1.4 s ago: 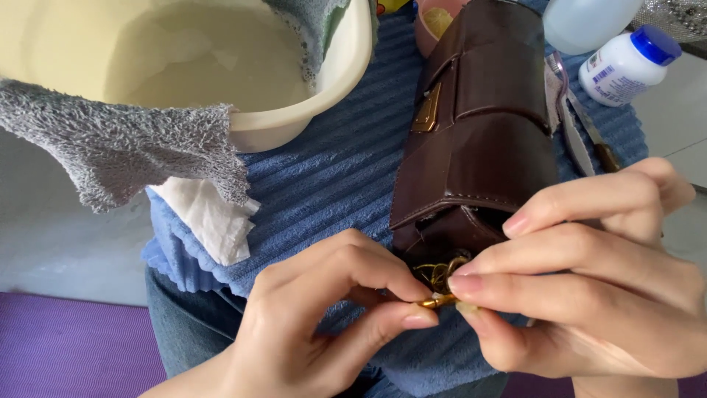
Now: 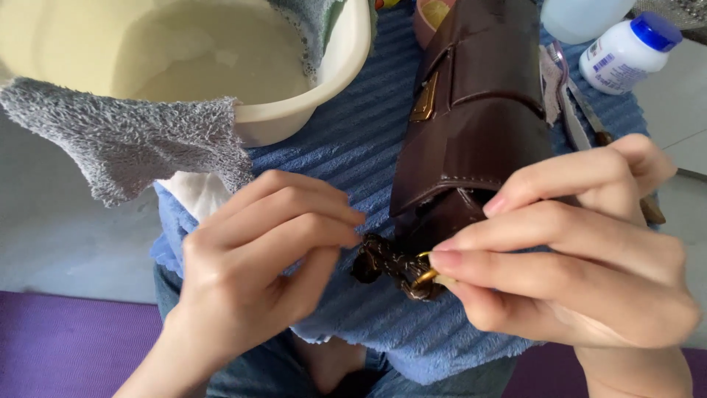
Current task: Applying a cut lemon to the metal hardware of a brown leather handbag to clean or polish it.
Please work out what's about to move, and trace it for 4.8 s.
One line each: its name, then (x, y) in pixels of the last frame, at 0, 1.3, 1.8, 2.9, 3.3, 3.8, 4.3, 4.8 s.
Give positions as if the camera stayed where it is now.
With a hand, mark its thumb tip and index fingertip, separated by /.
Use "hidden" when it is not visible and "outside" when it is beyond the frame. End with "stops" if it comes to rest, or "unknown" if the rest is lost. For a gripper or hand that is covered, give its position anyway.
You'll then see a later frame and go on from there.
brown leather handbag with gold chain: (473, 127) (488, 155) (498, 151) (505, 132) (503, 128) stops
small piece of lemon: (444, 280) (511, 277) (517, 301) (503, 268) (490, 276) stops
left hand: (335, 214)/(348, 246) (402, 299)/(402, 292) (408, 254)/(412, 259) (455, 269)/(439, 264) (460, 270)/(432, 258) (438, 252)/(455, 249) (445, 282)/(458, 258) (455, 276)/(461, 262)
right hand: (446, 275)/(441, 253) (518, 266)/(528, 260) (525, 293)/(533, 281) (506, 274)/(517, 269) (490, 282)/(500, 276) (490, 289)/(510, 272) (485, 275)/(496, 273) (492, 270)/(501, 270)

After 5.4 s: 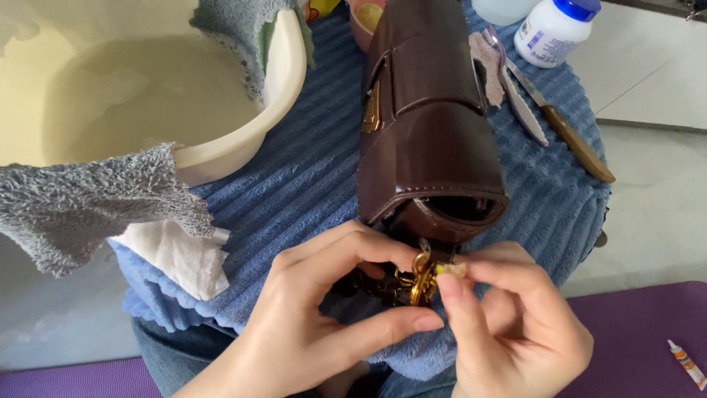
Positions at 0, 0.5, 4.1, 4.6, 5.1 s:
brown leather handbag with gold chain: (430, 130) (422, 129) (409, 122) (410, 121) (410, 132)
small piece of lemon: (450, 270) (462, 277) hidden hidden (486, 280)
left hand: (432, 326)/(417, 267) (432, 304)/(412, 261) (388, 259)/(374, 253) (386, 264)/(376, 256) (374, 312)/(404, 316)
right hand: (449, 270)/(465, 275) (466, 277)/(470, 262) unknown

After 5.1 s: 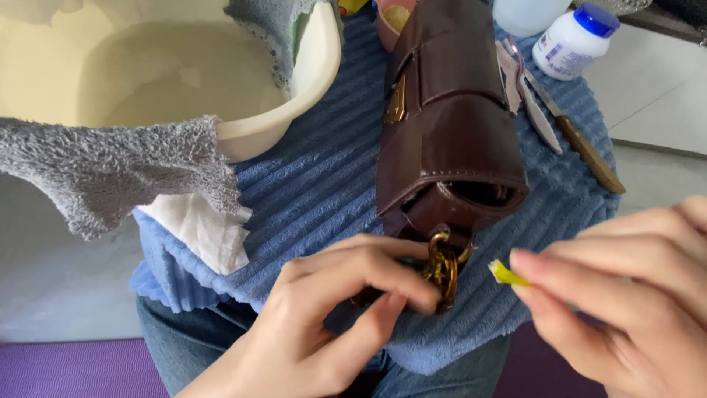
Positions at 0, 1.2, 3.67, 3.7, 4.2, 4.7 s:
brown leather handbag with gold chain: (449, 122) (455, 132) (457, 15) (456, 15) (450, 14) (438, 16)
small piece of lemon: (506, 274) (542, 307) hidden hidden hidden (508, 219)
left hand: (401, 293)/(430, 299) (455, 255)/(476, 220) (559, 139)/(529, 158) stops
right hand: (523, 281)/(514, 248) (546, 308)/(540, 303) unknown

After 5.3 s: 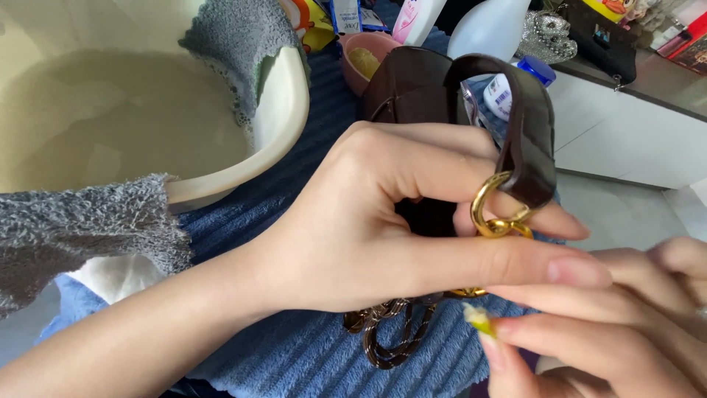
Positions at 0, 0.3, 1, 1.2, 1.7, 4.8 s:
small piece of lemon: (478, 321) (462, 327) (481, 330) (458, 330) (492, 334) hidden
left hand: (549, 251)/(538, 244) (550, 252)/(534, 239) (549, 259)/(537, 240) (549, 262)/(537, 242) (552, 273)/(540, 248) (528, 275)/(531, 230)
right hand: (496, 304)/(497, 319) (479, 305)/(485, 327) (495, 314)/(496, 336) (478, 312)/(485, 331) (506, 333)/(517, 335) unknown

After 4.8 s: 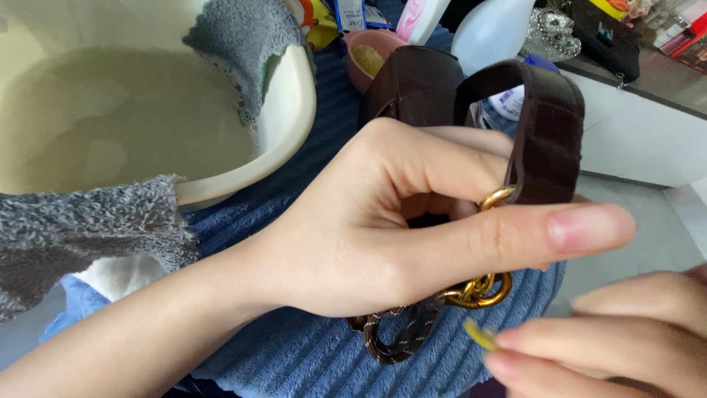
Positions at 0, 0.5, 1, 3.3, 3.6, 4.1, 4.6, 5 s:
brown leather handbag with gold chain: (418, 99) (405, 97) (409, 97) (425, 107) (421, 133) (460, 172) (462, 214) (462, 224)
small piece of lemon: hidden hidden (460, 299) (505, 319) (542, 324) (499, 331) (488, 348) (492, 344)
left hand: (539, 281)/(542, 235) (530, 276)/(535, 229) (532, 289)/(539, 241) (568, 326)/(601, 262) (511, 370)/(547, 303) (481, 365)/(433, 303) (459, 359)/(453, 356) (466, 353)/(423, 361)

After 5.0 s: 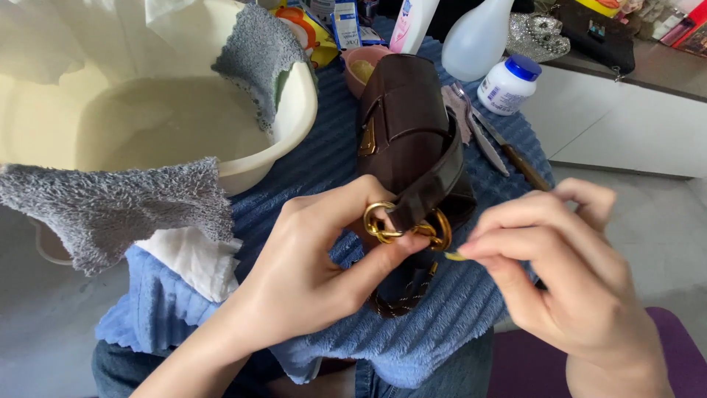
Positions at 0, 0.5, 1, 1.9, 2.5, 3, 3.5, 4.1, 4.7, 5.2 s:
brown leather handbag with gold chain: (412, 153) (411, 152) (410, 150) (405, 163) (416, 140) (430, 120) (431, 123) (433, 131) (439, 118) (460, 76)
small piece of lemon: (455, 256) (447, 249) (441, 251) (382, 346) (449, 246) (447, 256) (442, 260) (443, 259) (446, 248) (464, 239)
left hand: (422, 240)/(394, 247) (418, 242)/(388, 246) (416, 246)/(390, 248) (414, 243)/(380, 249) (420, 237)/(400, 238) (431, 232)/(404, 236) (434, 240)/(405, 240) (434, 240)/(406, 245) (443, 232)/(420, 232) (479, 200)/(473, 185)
right hand: (473, 248)/(471, 252) (460, 245)/(463, 254) (458, 245)/(462, 238) (384, 351)/(377, 332) (447, 256)/(466, 245) (445, 270)/(454, 242) (441, 270)/(450, 254) (444, 263)/(453, 252) (428, 259)/(461, 249) (464, 219)/(480, 222)

